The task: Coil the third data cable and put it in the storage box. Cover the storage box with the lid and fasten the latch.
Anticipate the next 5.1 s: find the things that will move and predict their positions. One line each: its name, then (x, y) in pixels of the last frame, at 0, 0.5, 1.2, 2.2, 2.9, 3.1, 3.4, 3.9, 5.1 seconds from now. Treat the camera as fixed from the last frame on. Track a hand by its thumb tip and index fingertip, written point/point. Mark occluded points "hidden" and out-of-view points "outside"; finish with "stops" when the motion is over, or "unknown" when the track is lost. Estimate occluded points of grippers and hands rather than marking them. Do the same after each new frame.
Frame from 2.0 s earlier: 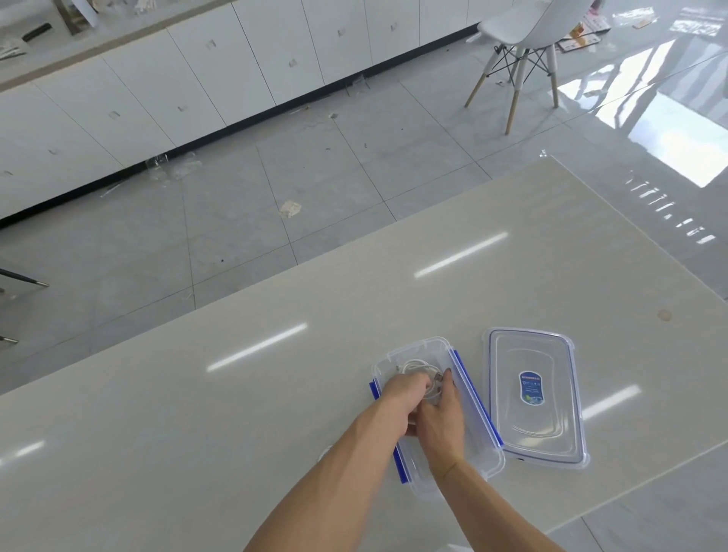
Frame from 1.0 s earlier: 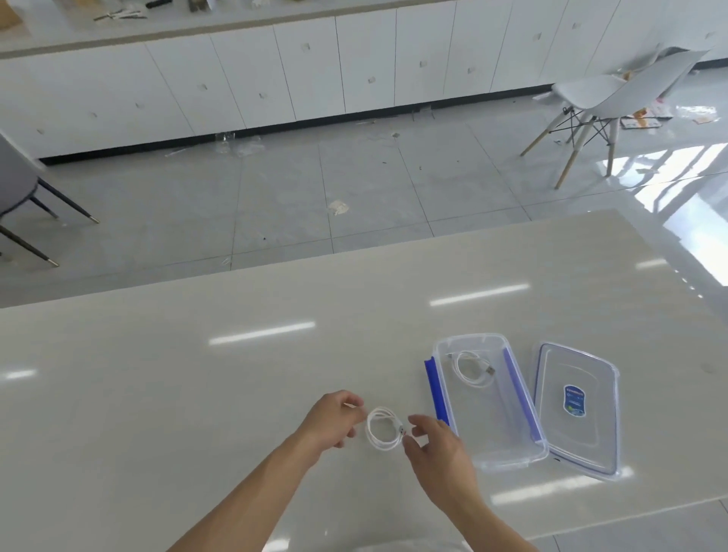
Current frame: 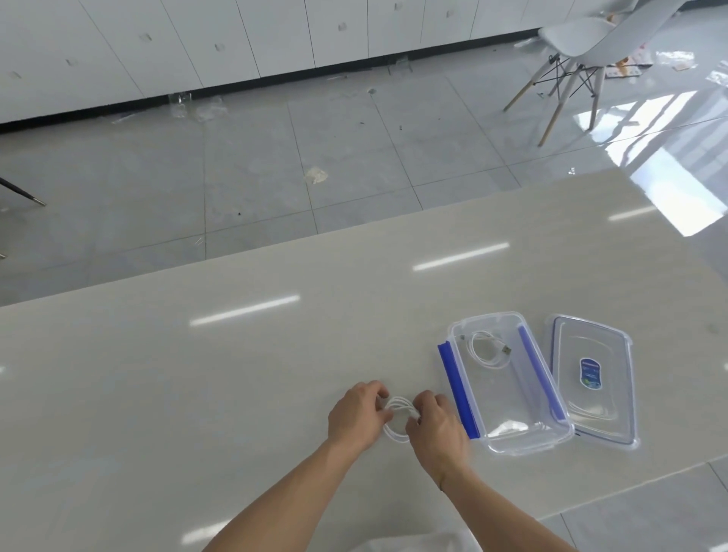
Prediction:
coiled white data cable: (399, 419) (397, 420) (421, 430) (508, 404) (499, 412) (499, 411) (501, 410) (508, 408) (508, 408)
left hand: (389, 407)/(385, 394) (386, 408)/(383, 405) (415, 418)/(425, 411) (497, 384)/(490, 386) (472, 388)/(473, 386) (478, 383)/(476, 386) (475, 383)/(474, 384) (520, 356)/(515, 363) (559, 372)/(548, 352)
right hand: (414, 418)/(414, 409) (409, 422)/(411, 413) (434, 429)/(439, 426) (525, 394)/(518, 385) (519, 398)/(502, 388) (519, 397)/(502, 386) (523, 394)/(509, 389) (560, 355)/(544, 343) (629, 400)/(622, 391)

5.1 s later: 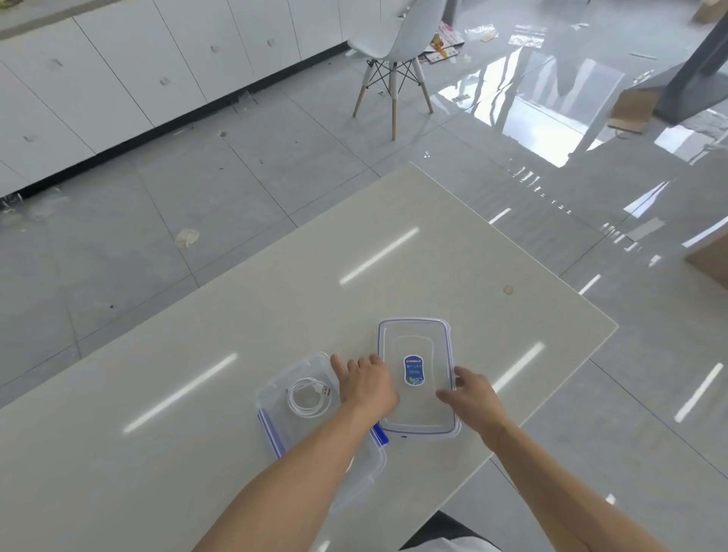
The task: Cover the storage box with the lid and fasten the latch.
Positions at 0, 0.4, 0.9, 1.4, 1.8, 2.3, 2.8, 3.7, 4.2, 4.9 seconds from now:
clear lid with blue label: (416, 377) (428, 360) (396, 367) (311, 415) (299, 439) (296, 440) (292, 442) (254, 463) stops
left hand: (381, 392)/(372, 374) (400, 375)/(381, 348) (363, 374)/(343, 358) (295, 429)/(263, 399) (293, 450)/(262, 419) (294, 447)/(257, 419) (289, 442)/(265, 420) (291, 443)/(261, 437) (293, 444)/(273, 440) (288, 439)/(283, 435)
right hand: (443, 395)/(441, 385) (459, 383)/(466, 360) (422, 358)/(435, 348) (344, 390)/(347, 358) (339, 408)/(341, 371) (341, 413)/(343, 376) (343, 415)/(345, 377) (287, 489)/(277, 418) (291, 478)/(278, 413) (291, 477)/(277, 414)

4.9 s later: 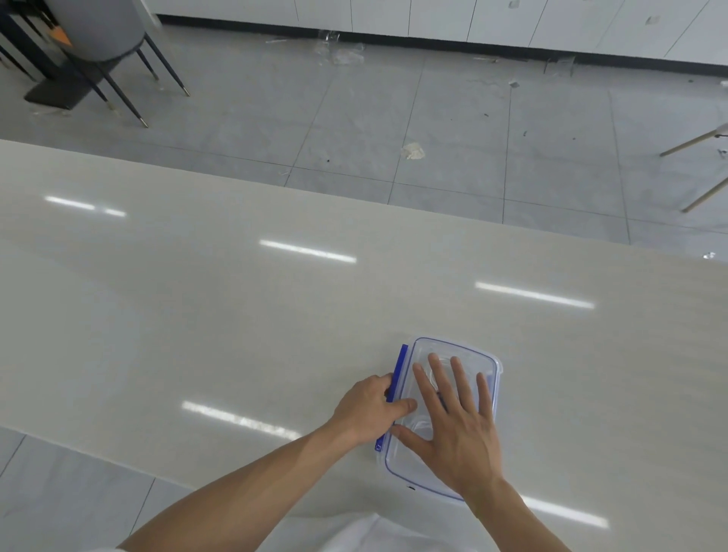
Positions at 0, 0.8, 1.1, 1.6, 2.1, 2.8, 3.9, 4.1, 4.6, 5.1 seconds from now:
coiled white data cable: (456, 389) (456, 389) (456, 389) (456, 389) (456, 389) (456, 389) (456, 389) (456, 389) (456, 389) (365, 394)
coiled white data cable: (442, 461) (442, 461) (442, 461) (442, 461) (442, 461) (442, 461) (442, 461) (442, 461) (442, 461) (410, 451)
clear lid with blue label: (441, 417) (441, 417) (441, 417) (441, 417) (441, 417) (441, 417) (441, 417) (441, 417) (420, 427) (390, 428)
clear storage box with blue latches: (439, 420) (439, 420) (439, 420) (439, 420) (439, 420) (439, 420) (439, 420) (439, 420) (414, 422) (388, 424)
left hand: (416, 396)/(408, 385) (415, 389)/(408, 383) (404, 392)/(400, 385) (375, 387)/(394, 344) (434, 430)/(447, 369) (444, 439)/(443, 365) (443, 442)/(442, 368) (445, 443)/(443, 368) (420, 360)/(435, 331) (352, 364)/(341, 344)
right hand: (396, 424)/(420, 367) (423, 413)/(429, 380) (457, 423)/(499, 391) (427, 419)/(444, 401) (435, 420)/(443, 413) (431, 415)/(445, 409) (436, 413)/(445, 416) (438, 414)/(444, 423) (420, 460)/(447, 424) (456, 410)/(464, 394)

